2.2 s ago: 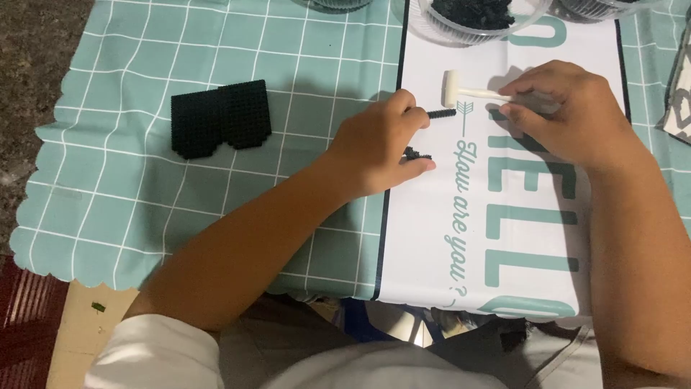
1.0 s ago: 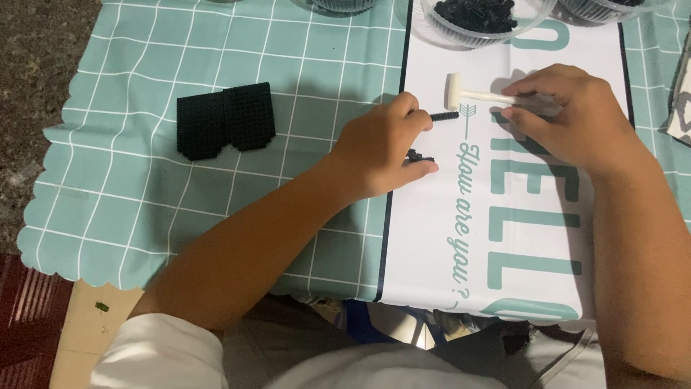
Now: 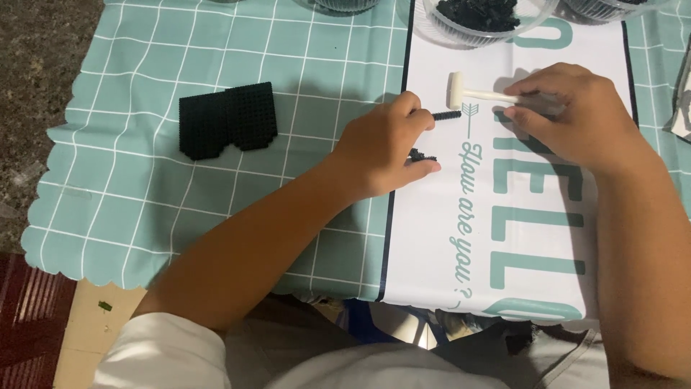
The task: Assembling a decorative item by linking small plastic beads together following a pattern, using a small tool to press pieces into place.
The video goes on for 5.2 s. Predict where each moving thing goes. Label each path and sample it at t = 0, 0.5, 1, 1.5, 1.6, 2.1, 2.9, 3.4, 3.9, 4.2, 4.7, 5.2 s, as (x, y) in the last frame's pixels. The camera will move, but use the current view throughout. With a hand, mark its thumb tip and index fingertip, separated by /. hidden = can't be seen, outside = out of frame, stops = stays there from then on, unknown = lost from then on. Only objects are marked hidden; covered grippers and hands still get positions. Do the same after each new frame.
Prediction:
small white plastic mallet: (485, 95) (485, 95) (510, 102) (477, 122) (475, 122) (513, 86) stops
small black plastic brick: hidden hidden hidden hidden hidden hidden (453, 48) (472, 102) (474, 132) (469, 135) (449, 149) (443, 152)
left hand: (433, 169)/(424, 132) (435, 168)/(423, 133) (436, 164)/(422, 121) (433, 162)/(424, 94) (435, 163)/(425, 97) (422, 165)/(416, 133) (421, 157)/(417, 148) (421, 156)/(419, 149) (425, 156)/(423, 146) (424, 155)/(418, 151) (420, 165)/(416, 156) (424, 161)/(413, 158)
right hand: (509, 113)/(509, 92) (511, 111)/(512, 88) (545, 121)/(543, 112) (487, 142)/(500, 139) (488, 132)/(501, 126) (509, 18)/(517, 26) (457, 58)/(458, 53) (471, 116)/(478, 106) (476, 141)/(470, 134) (478, 139)/(471, 137) (457, 159)/(446, 151) (451, 159)/(438, 152)

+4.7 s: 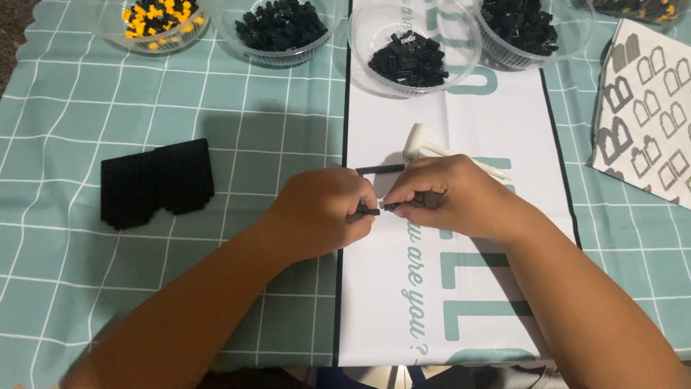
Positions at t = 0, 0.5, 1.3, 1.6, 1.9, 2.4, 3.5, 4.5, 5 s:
small white plastic mallet: (444, 151) (444, 151) (444, 151) (444, 151) (444, 151) (444, 151) (443, 151) (442, 160) (428, 173)
left hand: (365, 219)/(361, 209) (369, 214)/(358, 212) (367, 213)/(363, 204) (366, 214)/(361, 207) (372, 215)/(368, 200) (369, 216)/(364, 204) (367, 217)/(372, 204) (373, 207)/(368, 201) (372, 207)/(368, 200)
right hand: (399, 214)/(387, 207) (393, 215)/(379, 209) (391, 216)/(385, 219) (390, 212)/(382, 220) (394, 213)/(387, 219) (395, 212)/(385, 216) (451, 172)/(446, 150) (473, 155)/(478, 152) (466, 166)/(468, 157)

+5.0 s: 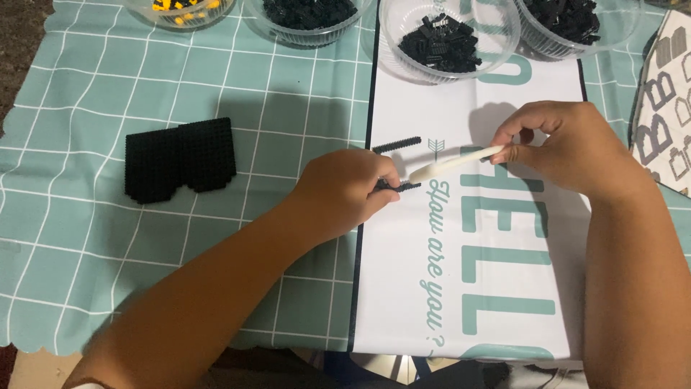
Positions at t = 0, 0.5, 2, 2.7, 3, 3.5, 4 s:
small white plastic mallet: (453, 163) (446, 166) (459, 160) (446, 127) (443, 122) stops
U-shaped black brick frame: (385, 168) (385, 168) (383, 170) (387, 167) (386, 166) (390, 171) (400, 173)
left hand: (395, 195)/(390, 187) (394, 196)/(392, 188) (394, 196)/(390, 188) (395, 195)/(389, 187) (394, 198)/(389, 185) (394, 200)/(390, 190) (410, 203)/(399, 192)
right hand: (493, 157)/(496, 149) (487, 156)/(490, 152) (486, 156)/(491, 145) (491, 149)/(483, 133) (486, 151)/(481, 107) (436, 190)/(439, 184) (426, 201)/(426, 192)

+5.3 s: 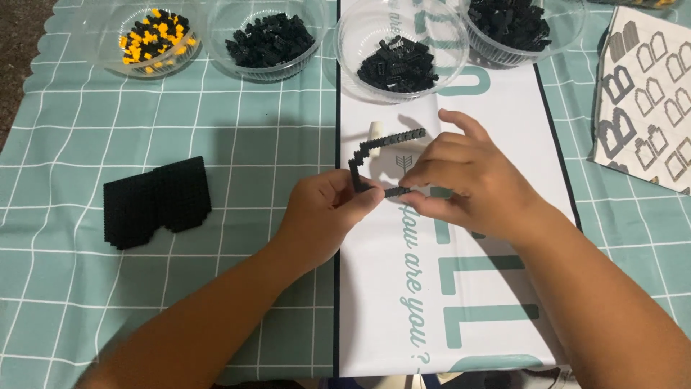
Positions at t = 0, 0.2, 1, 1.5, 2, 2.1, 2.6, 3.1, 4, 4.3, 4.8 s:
small white plastic mallet: (399, 138) (399, 138) (423, 139) (454, 132) (465, 133) (477, 133) stops
U-shaped black brick frame: (375, 164) (375, 164) (367, 158) (368, 160) (346, 156) (349, 161) (352, 170) (352, 170) (349, 170) (343, 169) (336, 160)
small black plastic brick: hidden hidden hidden hidden hidden hidden hidden hidden hidden (403, 49) (409, 185)
left hand: (379, 193)/(381, 197) (381, 192)/(381, 203) (373, 186)/(378, 186) (365, 170)/(369, 184) (350, 178)/(351, 165) (350, 179)/(352, 163) (352, 191)/(357, 167) (353, 190)/(354, 166) (356, 192)/(354, 171) (350, 191)/(347, 171) (354, 185)/(338, 173)
right hand: (400, 202)/(405, 188) (403, 197)/(408, 188) (461, 149)/(467, 144) (476, 136)/(483, 138) (487, 118)/(499, 107) (478, 95)/(487, 82) (401, 78)/(394, 61) (407, 83)/(403, 71) (411, 76)/(404, 68) (414, 54)/(411, 52) (408, 198)/(411, 188)

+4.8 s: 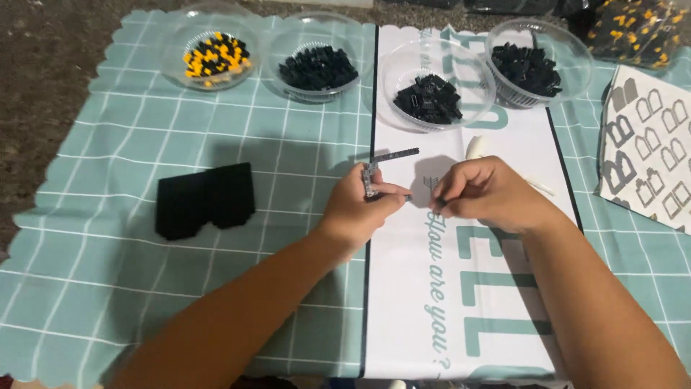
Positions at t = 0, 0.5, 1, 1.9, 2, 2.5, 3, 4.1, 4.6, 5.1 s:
small white plastic mallet: (501, 163) (501, 163) (501, 163) (501, 163) (501, 163) (501, 163) (496, 160) (454, 178) (443, 186) (483, 162)
U-shaped black brick frame: (379, 174) (383, 179) (381, 175) (381, 177) (381, 177) (379, 184) (390, 189) (386, 195) stops
small black plastic brick: (441, 202) (425, 197) (417, 196) (417, 198) (417, 199) (418, 198) hidden hidden hidden hidden
left hand: (394, 197)/(379, 186) (406, 201)/(390, 186) (408, 198)/(389, 182) (407, 205)/(386, 188) (410, 206)/(388, 187) (411, 206)/(385, 193) (413, 209)/(400, 186) (391, 216)/(392, 212) (391, 217)/(394, 211) (402, 229)/(397, 167)
right hand: (438, 213)/(442, 205) (432, 204)/(423, 193) (427, 199)/(417, 189) (427, 203)/(420, 193) (427, 204)/(421, 194) (422, 207)/(420, 196) (484, 176)/(479, 159) (473, 176)/(469, 167) (461, 175)/(462, 166) (513, 162)/(508, 163)

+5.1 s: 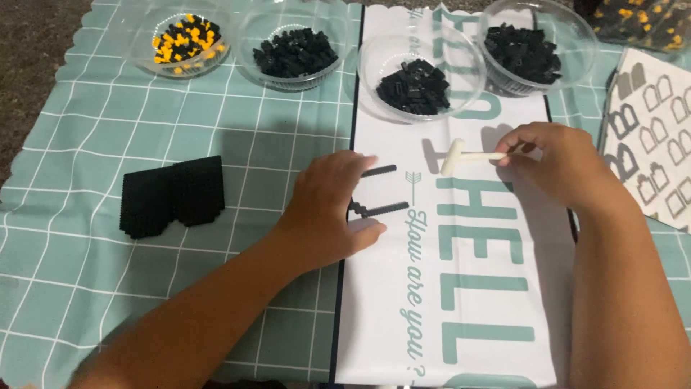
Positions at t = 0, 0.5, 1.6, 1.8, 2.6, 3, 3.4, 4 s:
small white plastic mallet: (475, 157) (457, 159) (470, 160) stops
U-shaped black brick frame: (366, 192) (361, 177) (428, 170) (405, 196) (425, 229) stops
printed pattern instruction sheet: (650, 135) (650, 135) (650, 135) (650, 135) (650, 135) (663, 137) (661, 136) (672, 113)
left hand: (380, 231)/(375, 165) (381, 205)/(352, 133) (359, 145)/(367, 153) (395, 172)/(392, 187) (416, 210)/(416, 188) (415, 220)/(420, 191) (409, 194)/(415, 182) (389, 172)/(418, 154)
right hand: (505, 158)/(500, 159) (473, 173)/(464, 156) (471, 157)/(454, 146) (450, 173)/(426, 163) outside (665, 193)/outside outside outside

